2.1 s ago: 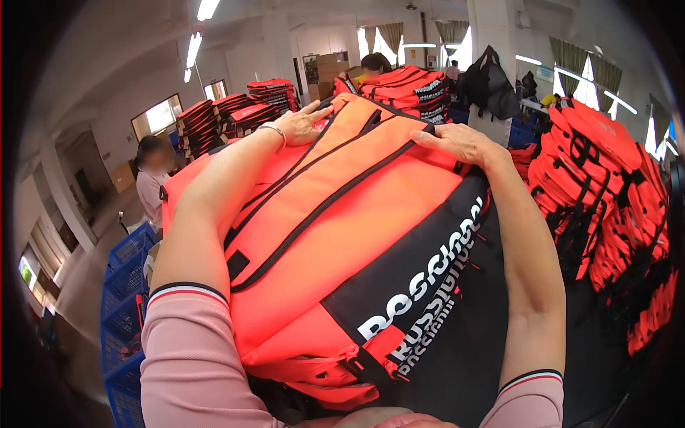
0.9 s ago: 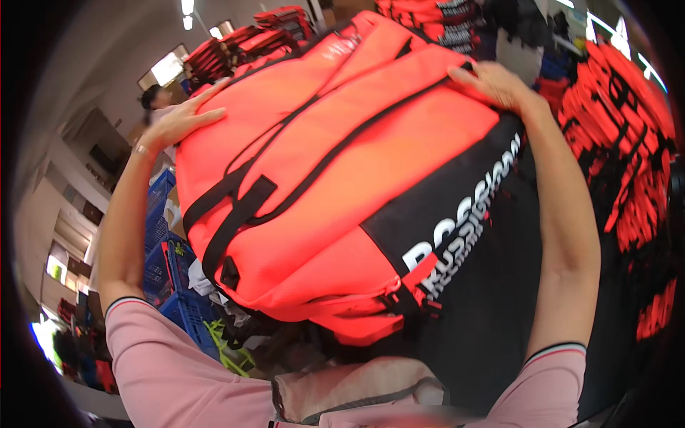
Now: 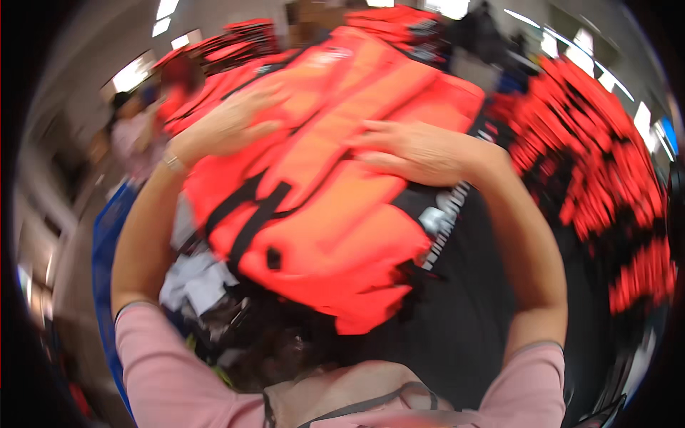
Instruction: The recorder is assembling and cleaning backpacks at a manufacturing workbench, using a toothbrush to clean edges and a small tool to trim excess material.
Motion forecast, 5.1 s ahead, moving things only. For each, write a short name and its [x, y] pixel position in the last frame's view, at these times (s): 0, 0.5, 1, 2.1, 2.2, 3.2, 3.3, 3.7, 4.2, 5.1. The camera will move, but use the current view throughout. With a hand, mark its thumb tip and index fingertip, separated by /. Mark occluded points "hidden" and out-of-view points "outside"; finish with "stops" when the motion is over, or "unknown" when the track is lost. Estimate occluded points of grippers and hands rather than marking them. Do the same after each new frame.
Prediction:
orange and black Rossignol backpack: [332, 171] [322, 72] stops
pale pink inside-out backpack: hidden hidden hidden hidden hidden hidden hidden [600, 407] [611, 393] [580, 301]
stack of pale inside-out backpacks: hidden [603, 400] [603, 400] [603, 400] [603, 400] [594, 400] [589, 399] [581, 395] [571, 427] [571, 427]
left hand: [271, 130]/[284, 95] [395, 205]/[408, 198] [480, 334]/[488, 327] [474, 351]/[476, 338] [474, 351]/[476, 338] [481, 352]/[484, 340] [482, 353]/[486, 342] [485, 362]/[491, 352] [489, 361]/[497, 354] [461, 386]/[471, 367]
right hand: [366, 174]/[352, 155] [508, 383]/[511, 383] [579, 412]/[582, 409] [590, 405]/[606, 389] [591, 405]/[606, 390] [579, 408]/[585, 403] [572, 409]/[578, 403] [561, 408]/[568, 403] unknown

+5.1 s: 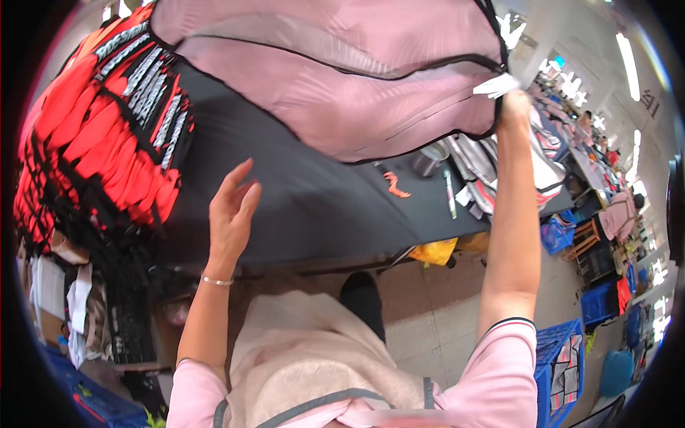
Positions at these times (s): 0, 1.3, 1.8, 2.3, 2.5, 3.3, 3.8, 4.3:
pale pink inside-out backpack: [342, 70] [242, 193] [226, 176] [228, 194] [225, 188] [240, 158] [209, 208] [227, 204]
left hand: [251, 191]/[245, 169] [253, 263]/[251, 253] [261, 220]/[268, 218] [263, 233]/[270, 214] [259, 226]/[264, 210] [269, 214]/[261, 205] [216, 258]/[208, 256] [205, 250]/[206, 233]
right hand: [491, 74]/[482, 74] [269, 224]/[282, 226] [262, 175]/[279, 177] [257, 212]/[270, 191] [253, 205]/[271, 194] [318, 150]/[318, 142] [286, 216]/[276, 207] [293, 259]/[278, 234]

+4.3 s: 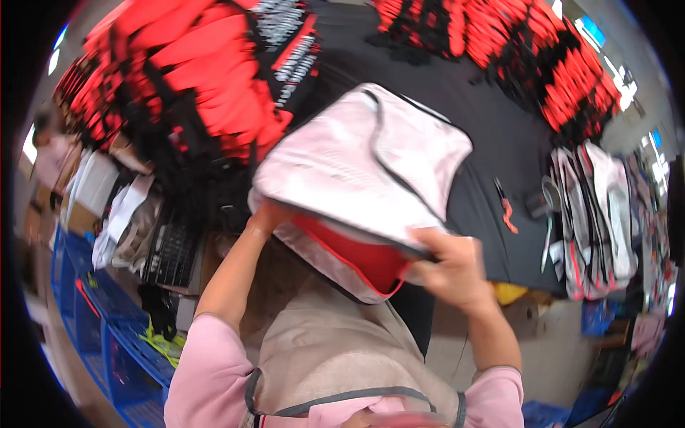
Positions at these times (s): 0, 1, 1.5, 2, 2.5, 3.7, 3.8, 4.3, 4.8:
pale pink inside-out backpack: [362, 177] [357, 190] [357, 198] [354, 200] [355, 204] [363, 201] [364, 201] [365, 202] [370, 201]
thread snips with orange cord: [501, 193] [496, 178] [366, 249] [370, 244] [364, 249] [359, 231] [360, 231] [367, 232] [388, 231]
left hand: [293, 200]/[302, 183] [349, 259]/[341, 234] [335, 240]/[354, 231] [340, 242]/[358, 232] [339, 244]/[357, 234] [335, 230]/[343, 223] [340, 233]/[348, 225] [346, 234]/[351, 227] [300, 217]/[317, 213]
right hand: [411, 264]/[409, 235] [491, 193]/[491, 189] [373, 258]/[377, 241] [379, 249]/[383, 237] [373, 258]/[376, 242] [367, 240]/[370, 225] [365, 242]/[371, 225] [373, 241]/[379, 230] [368, 237]/[382, 214]

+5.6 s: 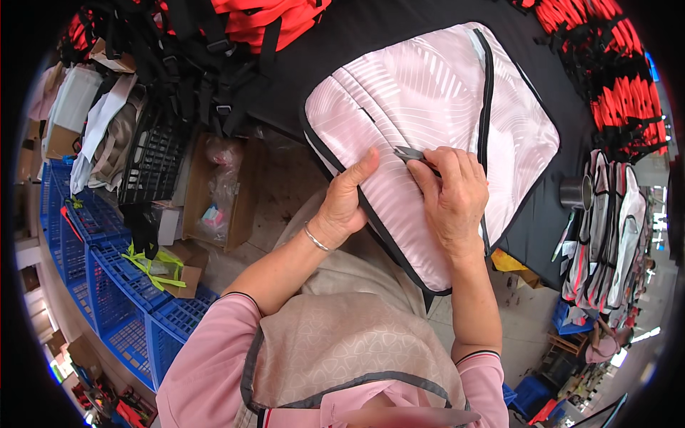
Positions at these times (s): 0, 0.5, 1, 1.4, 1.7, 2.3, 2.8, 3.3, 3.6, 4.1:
pale pink inside-out backpack: [430, 141] [430, 141] [430, 141] [430, 142] [431, 142] [429, 143] [438, 146] [438, 140] [451, 156] [449, 158]
thread snips with orange cord: [415, 156] [419, 154] [418, 160] [419, 157] [414, 152] [414, 156] [423, 126] [410, 143] [445, 140] [415, 149]
right hand: [411, 165]/[429, 159] [417, 162]/[434, 160] [418, 167]/[434, 162] [419, 167]/[434, 158] [414, 162]/[430, 154] [413, 166]/[430, 157] [404, 140]/[423, 122] [392, 156]/[402, 132] [448, 144]/[451, 134] [412, 157]/[429, 150]

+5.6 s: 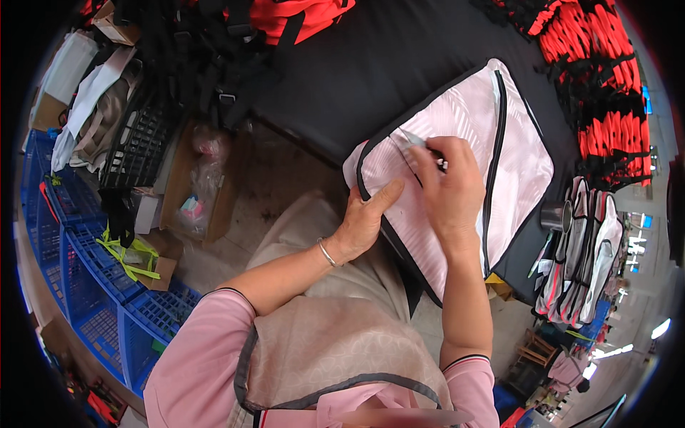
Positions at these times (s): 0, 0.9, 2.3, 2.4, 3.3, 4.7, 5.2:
pale pink inside-out backpack: [455, 177] [455, 178] [432, 165] [432, 165] [436, 146] [416, 140] [453, 154]
thread snips with orange cord: [424, 149] [429, 185] [507, 203] [501, 196] [539, 211] stops
green and white toothbrush: [539, 255] [539, 255] [539, 255] [539, 255] [539, 255] [564, 229] [568, 245]
left hand: [397, 183]/[399, 166] [394, 190]/[390, 166] [383, 286]/[402, 265] [384, 303]/[407, 290] [368, 87]/[366, 46] [325, 40]/[340, 24] [433, 72]/[462, 75]
right hand: [416, 150]/[431, 150] [419, 189]/[437, 193] [496, 207]/[505, 201] [491, 195]/[502, 190] [529, 204]/[535, 204] [572, 239]/[571, 242] [566, 259]/[568, 258]

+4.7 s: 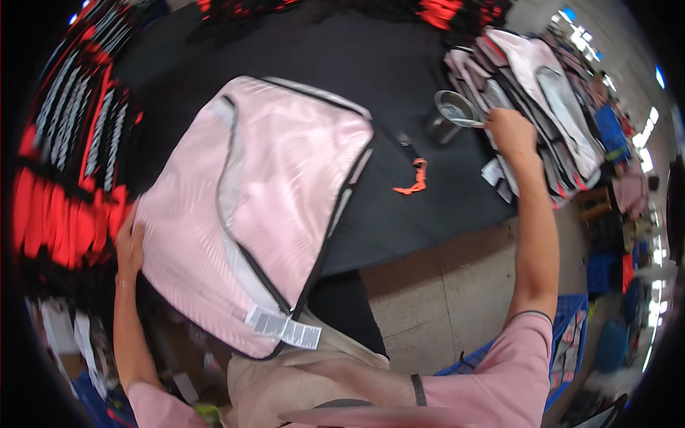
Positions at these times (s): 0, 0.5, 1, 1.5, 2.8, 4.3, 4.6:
pale pink inside-out backpack: [257, 209] [255, 212] [258, 212] [253, 223] stops
green and white toothbrush: [471, 123] [496, 131] [280, 120] [229, 142] [233, 148] [239, 134] [222, 141]
left hand: [140, 221]/[139, 198] [184, 179]/[195, 157] [223, 138]/[229, 132] [207, 172]/[210, 165] [207, 142]/[205, 135] [172, 146]/[180, 159] [210, 161]/[207, 156]
right hand: [496, 119]/[500, 122] [511, 143]/[514, 140] [309, 145]/[309, 140] [261, 148]/[265, 146] [264, 157]/[267, 155] [268, 148]/[272, 147] [255, 148]/[258, 145]

